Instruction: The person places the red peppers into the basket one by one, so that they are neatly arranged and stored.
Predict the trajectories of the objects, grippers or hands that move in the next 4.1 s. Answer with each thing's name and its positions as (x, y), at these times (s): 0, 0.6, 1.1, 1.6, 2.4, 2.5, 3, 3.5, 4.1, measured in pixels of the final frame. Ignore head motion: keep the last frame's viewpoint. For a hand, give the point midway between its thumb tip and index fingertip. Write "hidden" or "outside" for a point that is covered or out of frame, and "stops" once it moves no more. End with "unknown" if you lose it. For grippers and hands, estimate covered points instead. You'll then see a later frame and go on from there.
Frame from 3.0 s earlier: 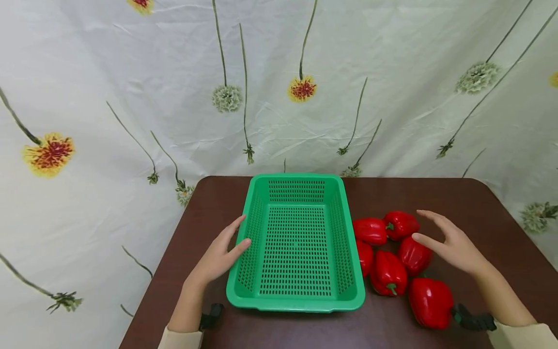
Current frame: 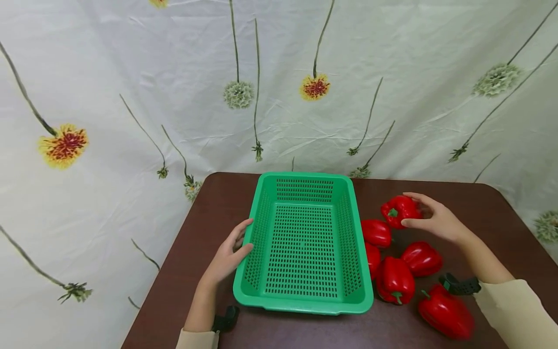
small red bell pepper: (400, 211) (370, 199) (346, 193) (316, 195) (287, 201) (287, 201) (285, 206) (284, 212) (287, 212)
right hand: (391, 206) (361, 194) (337, 188) (308, 190) (277, 196) (276, 197) (273, 202) stops

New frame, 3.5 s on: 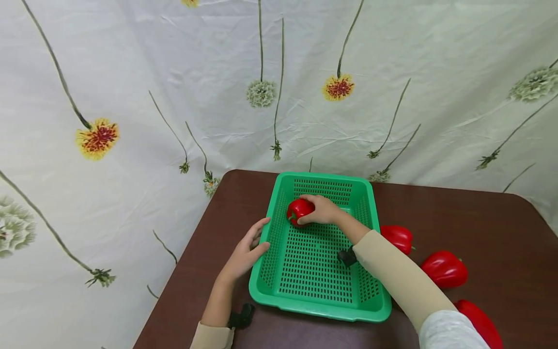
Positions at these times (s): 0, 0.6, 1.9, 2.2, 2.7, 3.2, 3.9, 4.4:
right hand: (288, 207) (288, 203) (322, 194) (338, 194) (373, 195) (403, 210) (428, 236) (431, 249)

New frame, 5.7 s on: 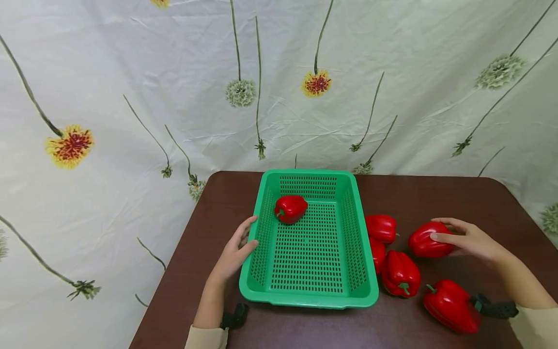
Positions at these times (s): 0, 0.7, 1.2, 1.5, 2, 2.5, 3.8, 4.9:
ribbed red bell pepper: (431, 240) (411, 215) (386, 207) (368, 201) (343, 193) (325, 193) (315, 210) (316, 211)
right hand: (420, 228) (402, 203) (377, 194) (359, 190) (335, 183) (317, 183) (302, 200) (304, 191)

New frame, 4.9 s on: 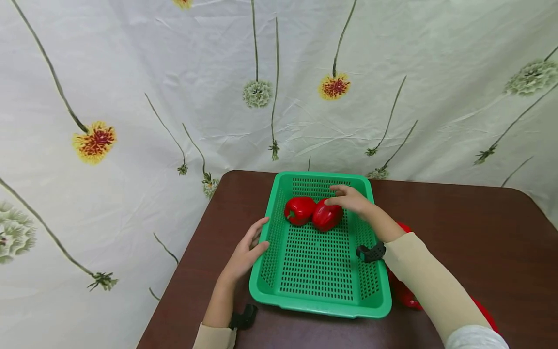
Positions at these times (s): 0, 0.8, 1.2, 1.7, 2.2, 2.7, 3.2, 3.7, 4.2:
large red bell pepper: (486, 315) (486, 315) (486, 315) (486, 315) (486, 315) (486, 315) (486, 315) (474, 325) (473, 313)
right hand: (316, 194) (351, 195) (373, 205) (401, 221) (439, 253) (451, 279) (452, 295) (450, 301) (448, 288)

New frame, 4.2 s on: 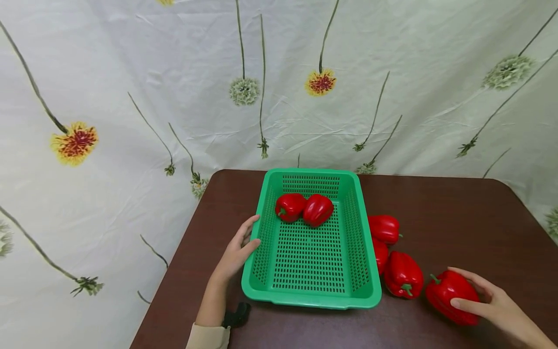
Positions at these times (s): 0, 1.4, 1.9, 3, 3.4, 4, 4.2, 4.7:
large red bell pepper: (452, 297) (403, 239) (373, 227) (312, 218) (298, 215) (291, 220) (290, 223) (289, 233)
right hand: (434, 277) (388, 227) (358, 216) (298, 209) (283, 206) (275, 212) (274, 214) (271, 225)

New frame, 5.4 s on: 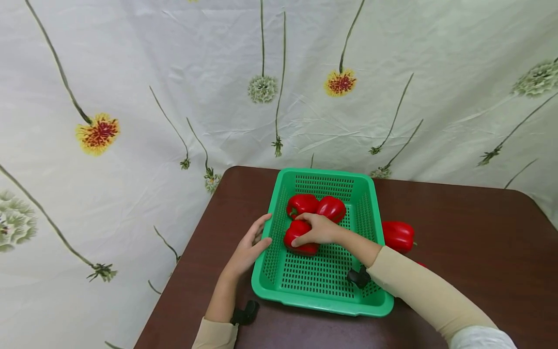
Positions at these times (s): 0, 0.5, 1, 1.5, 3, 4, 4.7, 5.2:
red bell pepper: (398, 236) (398, 236) (398, 236) (398, 236) (398, 236) (402, 235) (406, 228) (413, 213)
right hand: (284, 231) (283, 228) (289, 217) (317, 207) (395, 212) (390, 228) (397, 221) (405, 206)

